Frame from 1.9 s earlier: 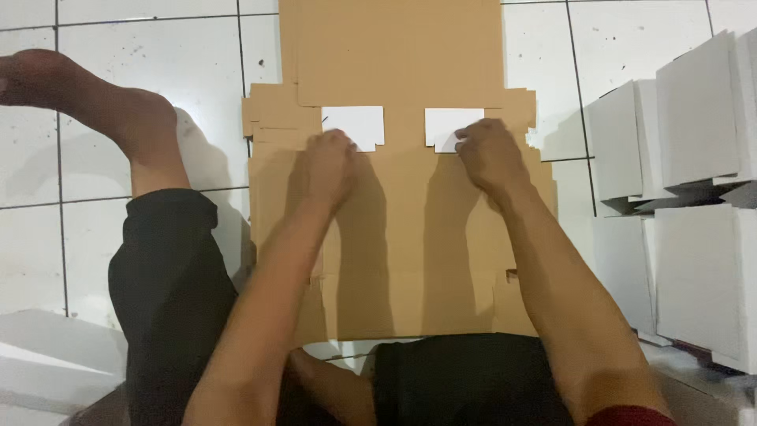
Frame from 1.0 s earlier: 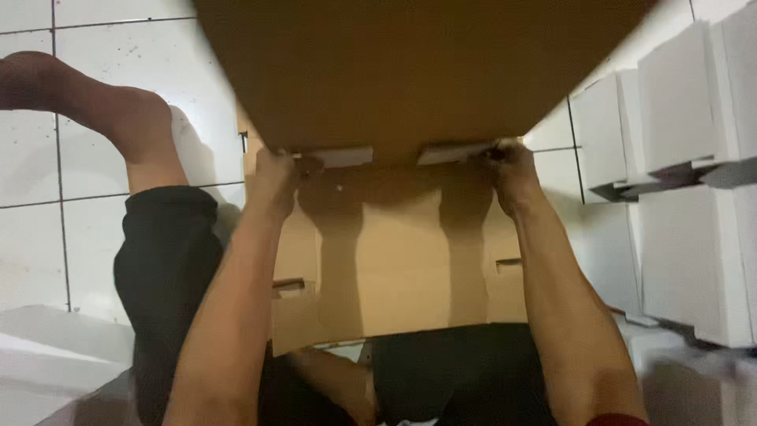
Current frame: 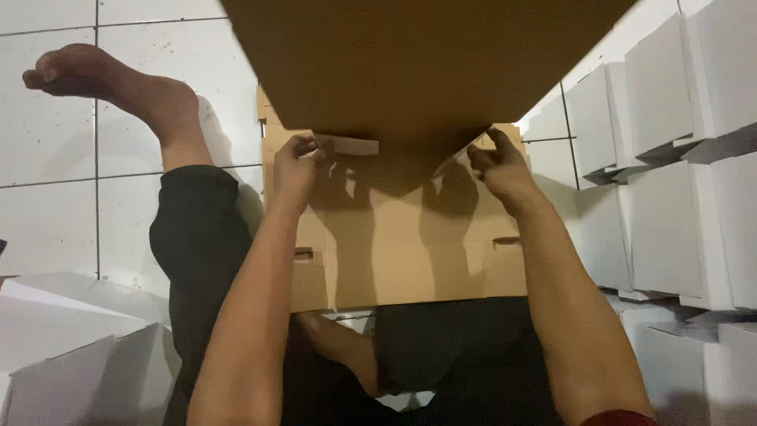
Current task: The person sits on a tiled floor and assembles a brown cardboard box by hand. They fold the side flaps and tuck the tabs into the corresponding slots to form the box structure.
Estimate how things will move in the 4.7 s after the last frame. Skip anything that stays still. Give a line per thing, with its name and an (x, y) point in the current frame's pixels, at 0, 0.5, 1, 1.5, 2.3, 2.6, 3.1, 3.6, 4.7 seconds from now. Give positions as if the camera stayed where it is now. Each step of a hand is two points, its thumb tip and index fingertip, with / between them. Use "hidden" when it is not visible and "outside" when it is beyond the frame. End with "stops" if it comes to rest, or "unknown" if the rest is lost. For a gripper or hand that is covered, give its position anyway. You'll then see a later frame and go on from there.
brown cardboard box with white outside: (402, 160) (405, 147) (401, 153) (402, 156) (402, 160) (397, 159) (394, 157) (399, 153) (410, 173)
left hand: (335, 149)/(322, 136) (323, 132)/(314, 128) (300, 132)/(285, 141) (296, 191)/(272, 174) (300, 183)/(309, 173) (307, 167)/(293, 147) (319, 194)/(307, 164) stops
right hand: (471, 152)/(492, 133) (490, 118)/(494, 131) (491, 184)/(497, 193) (487, 191)/(489, 189) (487, 196)/(492, 208) (479, 203)/(481, 205) (518, 163)/(535, 148) (499, 147)/(511, 127) (534, 252)/(540, 243)

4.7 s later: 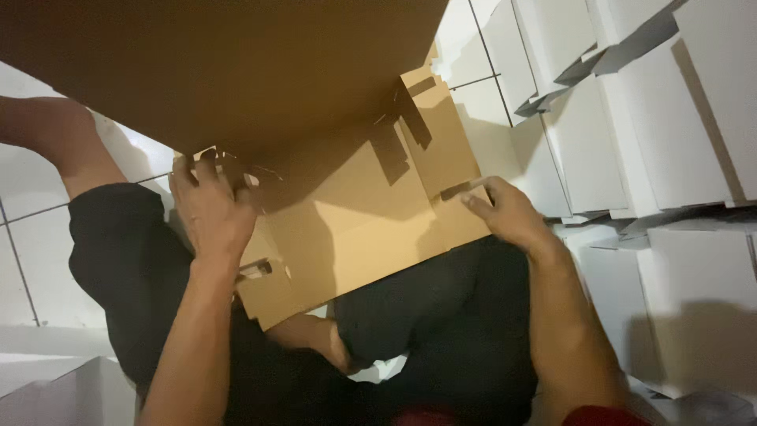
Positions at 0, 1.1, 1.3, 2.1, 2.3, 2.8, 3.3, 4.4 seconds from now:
brown cardboard box with white outside: (322, 142) (320, 143) (327, 132) (327, 131) (327, 129) (329, 128) (327, 105) (327, 150)
left hand: (236, 185)/(211, 156) (247, 199)/(210, 157) (256, 183)/(223, 151) (467, 228)/(453, 209) (489, 242)/(466, 205) (443, 244)/(435, 227) (405, 164)/(400, 176) (431, 140)/(434, 148)
right hand: (464, 197)/(472, 187) (430, 136)/(425, 124) (434, 130)/(438, 121) (429, 130)/(422, 122) (426, 138)/(421, 128) (438, 149)/(426, 126) (427, 126)/(427, 123) (430, 176)/(435, 166)

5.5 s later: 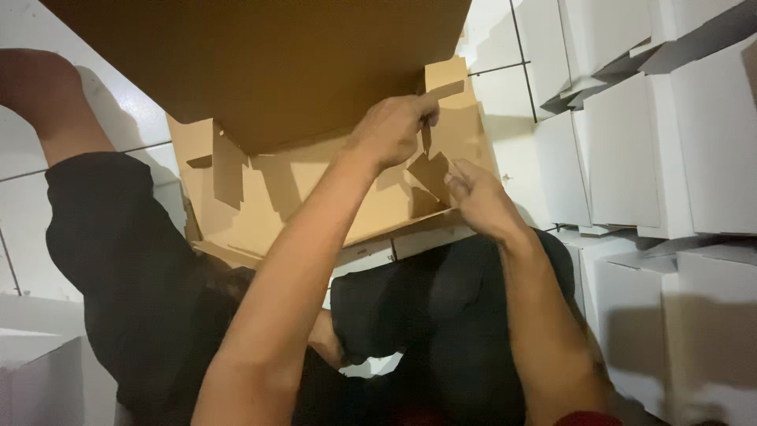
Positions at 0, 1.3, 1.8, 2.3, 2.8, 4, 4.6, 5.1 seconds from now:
brown cardboard box with white outside: (325, 133) (325, 131) (324, 133) (326, 135) (328, 136) (331, 140) (331, 140) (330, 151)
left hand: (413, 122)/(427, 127) (421, 131)/(426, 142) (431, 131)/(433, 139) (442, 139)/(439, 142) (443, 148)/(439, 158) (431, 160)/(431, 150) (411, 195)/(415, 171) (205, 237)/(175, 222)
right hand: (444, 178)/(442, 173) (447, 177)/(437, 160) (443, 177)/(433, 159) (441, 184)/(430, 163) (449, 178)/(438, 155) (460, 169)/(460, 155) (434, 175)/(431, 121) (460, 182)/(450, 129)

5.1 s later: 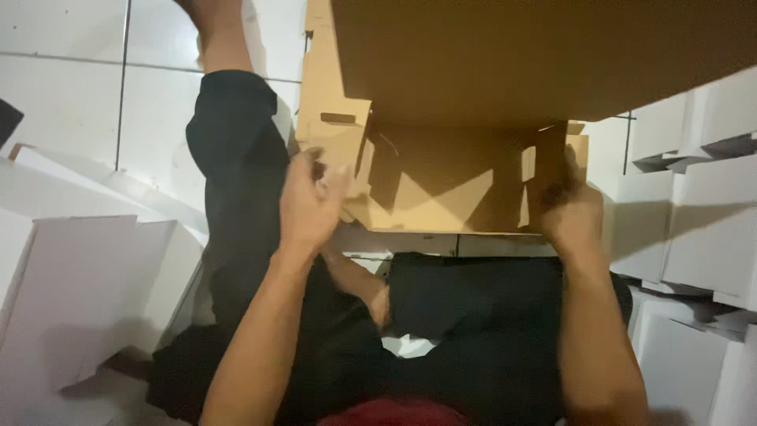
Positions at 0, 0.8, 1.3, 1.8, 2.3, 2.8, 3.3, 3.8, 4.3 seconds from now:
left hand: (344, 166)/(314, 146) (361, 180)/(359, 155) (361, 164)/(359, 157) (351, 151)/(352, 150) (337, 152)/(352, 142) (368, 141)/(366, 143) (371, 148)/(376, 152) (364, 152)/(376, 143) (364, 160)/(375, 147)
right hand: (552, 202)/(562, 151) (376, 150)/(390, 143) (358, 149)/(369, 150) (349, 207)/(352, 193) (340, 215)/(349, 201) (358, 204)/(365, 183) (349, 205)/(362, 176) (369, 197)/(382, 159) (362, 193)/(373, 178)

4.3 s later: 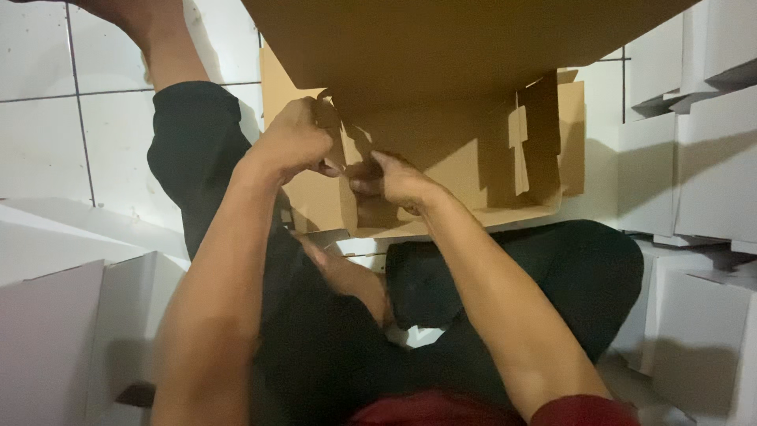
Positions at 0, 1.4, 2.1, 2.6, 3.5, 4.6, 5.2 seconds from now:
left hand: (331, 160)/(341, 144) (325, 157)/(327, 119) (327, 164)/(336, 122) (332, 174)/(338, 125) (338, 167)/(340, 119) (358, 160)/(349, 142) (363, 190)/(338, 170)
right hand: (337, 193)/(349, 174) (367, 177)/(348, 141) (356, 176)/(343, 151) (360, 181)/(347, 162) (366, 179)/(346, 151) (362, 199)/(348, 184) (571, 138)/(586, 104)

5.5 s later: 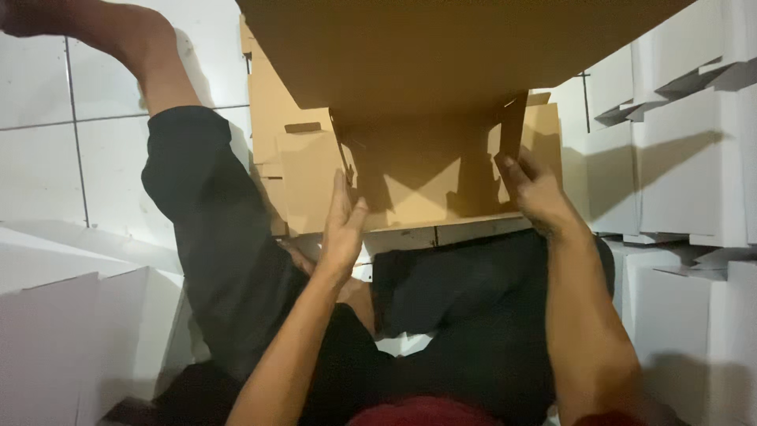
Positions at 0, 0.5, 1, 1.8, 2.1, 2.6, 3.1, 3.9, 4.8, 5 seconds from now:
left hand: (358, 199)/(333, 172) (335, 188)/(325, 171) (355, 195)/(336, 171) (293, 178)/(261, 159) (297, 166)/(254, 140) (291, 167)/(294, 129) (295, 161)/(296, 123) (299, 171)/(308, 114) (291, 148)/(290, 115) (291, 145)/(287, 113)
right hand: (501, 155)/(504, 145) (517, 149)/(507, 161) (504, 168)/(506, 156) (553, 159)/(564, 150) (541, 137)/(556, 132) (524, 132)/(539, 97) (530, 121)/(536, 113) (524, 105)/(524, 105) (501, 93)/(503, 116) (496, 88)/(501, 113)

